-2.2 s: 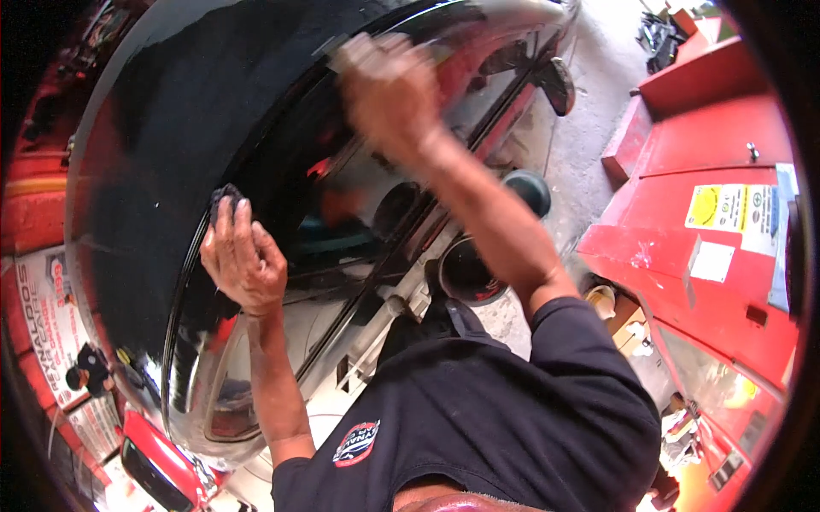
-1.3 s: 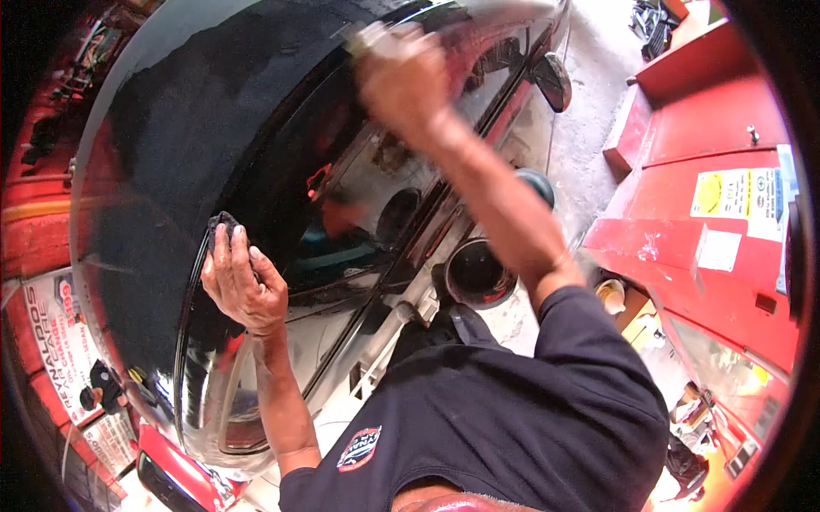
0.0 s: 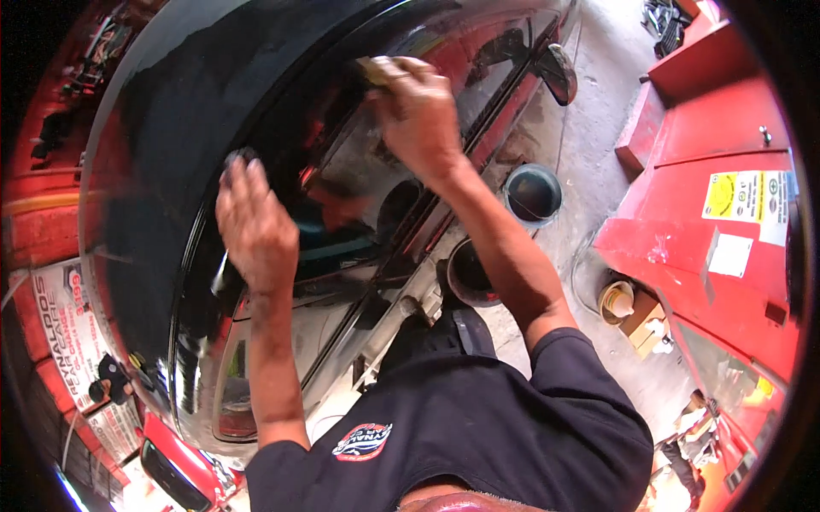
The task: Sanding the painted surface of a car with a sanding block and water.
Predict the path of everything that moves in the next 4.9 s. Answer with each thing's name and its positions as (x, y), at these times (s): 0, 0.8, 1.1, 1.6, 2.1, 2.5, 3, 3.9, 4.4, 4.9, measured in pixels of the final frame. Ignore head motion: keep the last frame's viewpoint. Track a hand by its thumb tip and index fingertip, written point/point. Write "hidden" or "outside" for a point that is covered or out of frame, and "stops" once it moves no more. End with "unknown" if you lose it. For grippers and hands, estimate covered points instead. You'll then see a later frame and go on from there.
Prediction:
sanding block wrapped in olive sandpaper: (373, 72) (286, 97) (410, 1) (335, 54) (295, 86) (322, 63) outside (492, 147) (306, 116) (387, 13)
dark gray cloth: (241, 160) (211, 251) (213, 245) (209, 252) (209, 252) (210, 251) (209, 245) (412, 0) (231, 178) (230, 197)
left hand: (267, 194)/(257, 160) (237, 271)/(217, 250) (239, 270)/(219, 249) (237, 273)/(218, 252) (236, 274)/(217, 253) (236, 272)/(217, 251) (238, 269)/(217, 246) (434, 27)/(429, 3) (261, 207)/(247, 178) (259, 228)/(242, 205)
right hand: (372, 98)/(375, 67) (311, 101)/(309, 76) (397, 22)/(398, 10) (360, 52)/(361, 36) (326, 85)/(319, 66) (346, 68)/(344, 48) (389, 18)/(396, 13) (494, 160)/(500, 143) (339, 136)/(328, 100) (388, 33)/(384, 18)

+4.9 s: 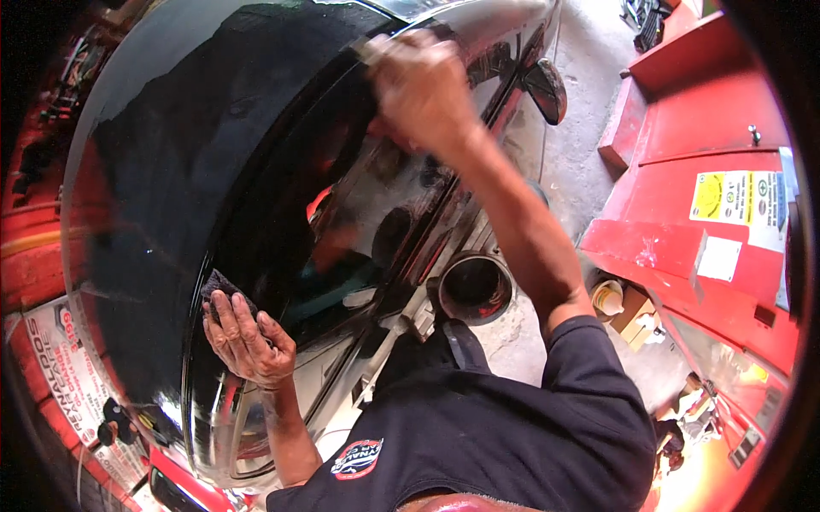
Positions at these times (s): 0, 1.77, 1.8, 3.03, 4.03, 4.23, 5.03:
sanding block wrapped in olive sandpaper: (369, 50) (332, 80) (294, 121) (355, 63) (318, 95) (206, 299) (325, 81)
dark gray cloth: (218, 287) (218, 283) (216, 284) (201, 314) (183, 362) stops
left hand: (255, 314)/(233, 294) (256, 307)/(235, 285) (255, 309)/(234, 287) (230, 339)/(212, 315) (205, 381)/(189, 367) stops
right hand: (372, 75)/(365, 56) (352, 111)/(346, 85) (328, 149)/(319, 120) (355, 72)/(351, 48) (327, 107)/(322, 84) (232, 300)/(230, 282) (320, 98)/(330, 85)

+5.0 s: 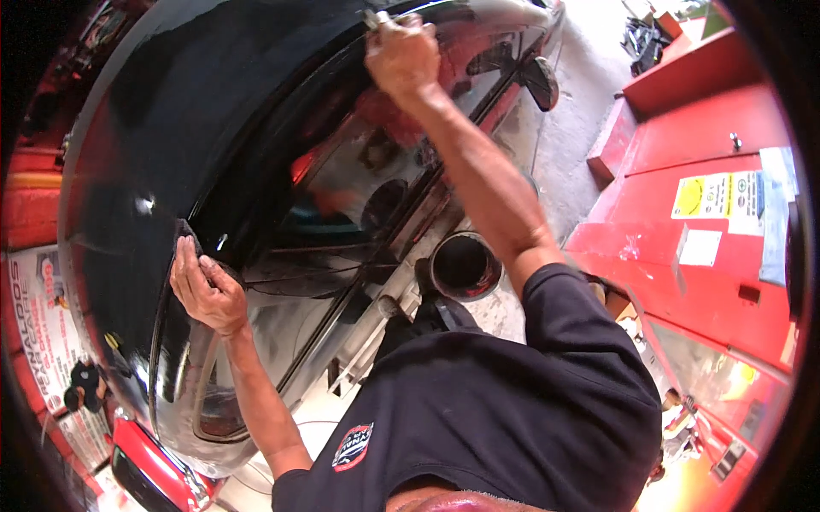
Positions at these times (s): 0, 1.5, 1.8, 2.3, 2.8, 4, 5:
sanding block wrapped in olive sandpaper: (378, 20) (259, 117) (386, 21) (395, 14) (379, 26) (369, 31) (388, 43)
right hand: (373, 30)/(380, 25) (282, 127)/(286, 118) (383, 26)/(387, 10) (390, 24)/(394, 14) (379, 56)/(383, 48) (347, 63)/(347, 45) (376, 60)/(383, 41)

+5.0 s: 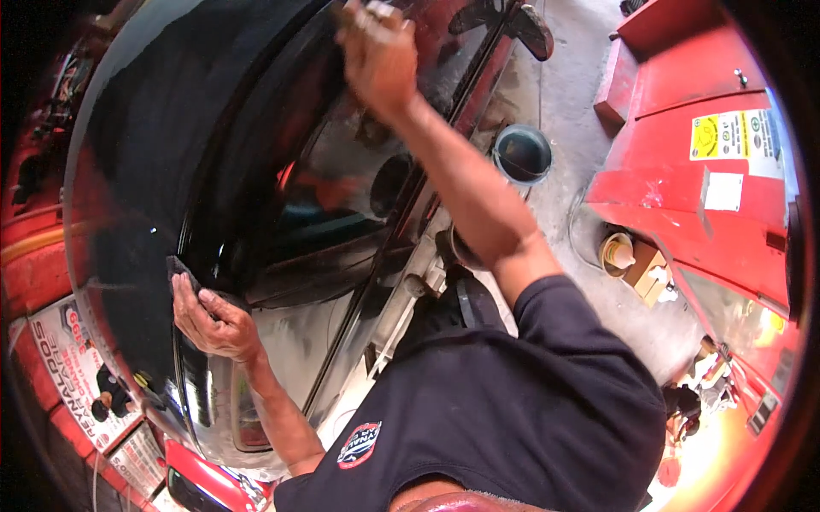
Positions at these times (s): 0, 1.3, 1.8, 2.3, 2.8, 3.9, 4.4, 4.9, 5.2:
sanding block wrapped in olive sandpaper: (348, 15) (305, 73) (359, 25) outside (375, 5) (320, 12) (331, 9) outside (450, 40)
dark gray cloth: (178, 270) (179, 273) (180, 272) (180, 269) (178, 268) (178, 272) (178, 266) (185, 227) (319, 8)
left hand: (196, 290)/(183, 273) (198, 295)/(183, 276) (197, 294)/(182, 276) (197, 293)/(182, 275) (200, 292)/(185, 272) (201, 293)/(186, 273) (202, 288)/(186, 268) (236, 235)/(202, 218) (362, 31)/(337, 3)
right hand: (339, 37)/(343, 14) (335, 69)/(322, 51) (362, 50)/(358, 26) (383, 20)/(385, 2) (365, 14)/outside (319, 36)/(325, 30) (328, 22)/(331, 17) outside (452, 52)/(450, 34)

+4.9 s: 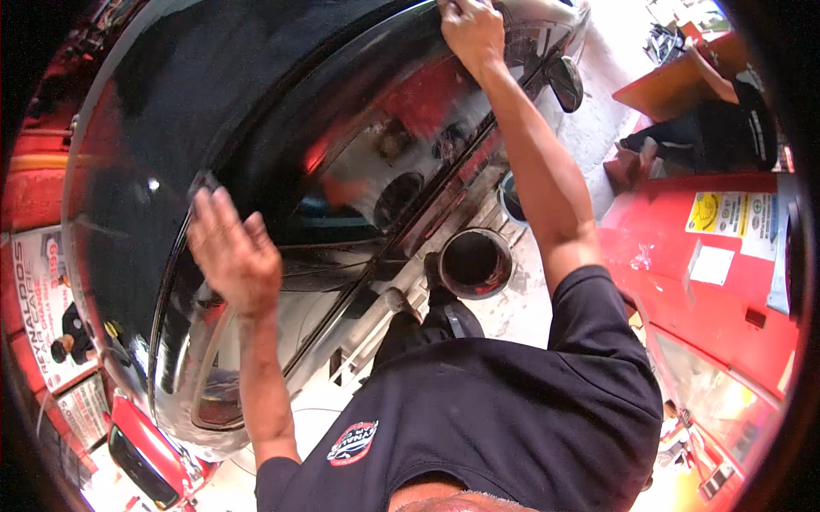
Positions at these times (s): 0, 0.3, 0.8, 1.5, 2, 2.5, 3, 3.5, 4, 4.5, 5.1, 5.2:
sanding block wrapped in olive sandpaper: (447, 4) (499, 77) (478, 57) (408, 1) outside outside outside (374, 15) (379, 8) outside (507, 107) (517, 109)
dark gray cloth: (204, 186) (392, 12) (320, 64) (223, 173) (228, 166) (227, 171) (225, 173) (219, 182) (219, 183) (221, 179) (244, 143) (248, 137)
left hand: (252, 208)/(223, 182) (424, 46)/(409, 12) (372, 73)/(368, 39) (252, 206)/(236, 179) (256, 206)/(241, 178) (255, 205)/(242, 178) (253, 207)/(239, 180) (250, 214)/(235, 187) (248, 214)/(234, 185) (249, 208)/(233, 181) (475, 13)/outside (481, 16)/outside
right hand: (450, 3)/outside (498, 89)/(500, 72) (483, 70)/(485, 47) (405, 18)/(402, 1) (448, 3)/outside (444, 0)/outside (413, 11)/(419, 6) (393, 22)/(400, 12) (394, 16)/(403, 10) (454, 6)/(458, 0) (511, 118)/(512, 104) (513, 119)/(514, 105)

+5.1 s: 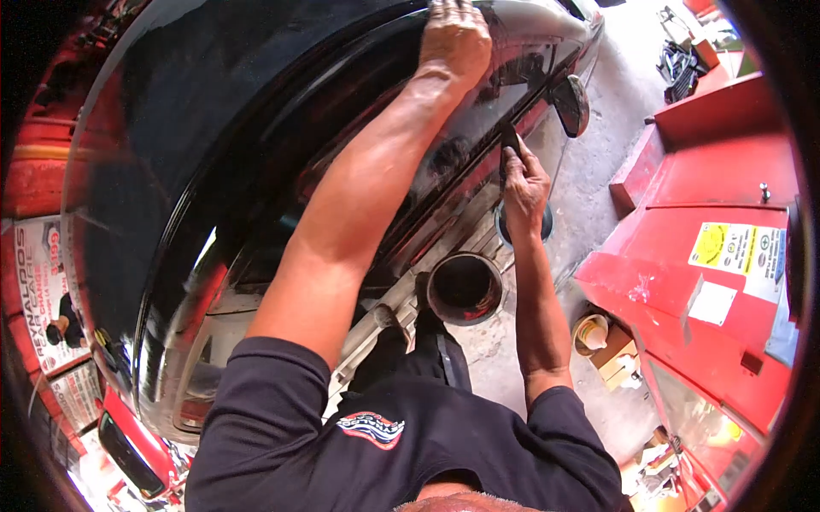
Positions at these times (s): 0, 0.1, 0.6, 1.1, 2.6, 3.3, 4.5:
sanding block wrapped in olive sandpaper: (510, 140) (520, 142) (402, 53) (439, 14) (384, 58) (321, 141) (306, 90)
dark gray cloth: (217, 175) (221, 169) (242, 140) (202, 208) (196, 214) hidden (201, 210)
left hand: (482, 32)/(473, 6) (488, 35)/(483, 12) (261, 187)/(258, 151) (228, 247)/(213, 217) (228, 246)/(210, 219) unknown
right hand: (513, 152)/(516, 136) (515, 153)/(518, 138) (395, 82)/(408, 49) (416, 36)/(421, 18) (387, 87)/(399, 53) (336, 142)/(337, 110) (331, 87)/(334, 74)

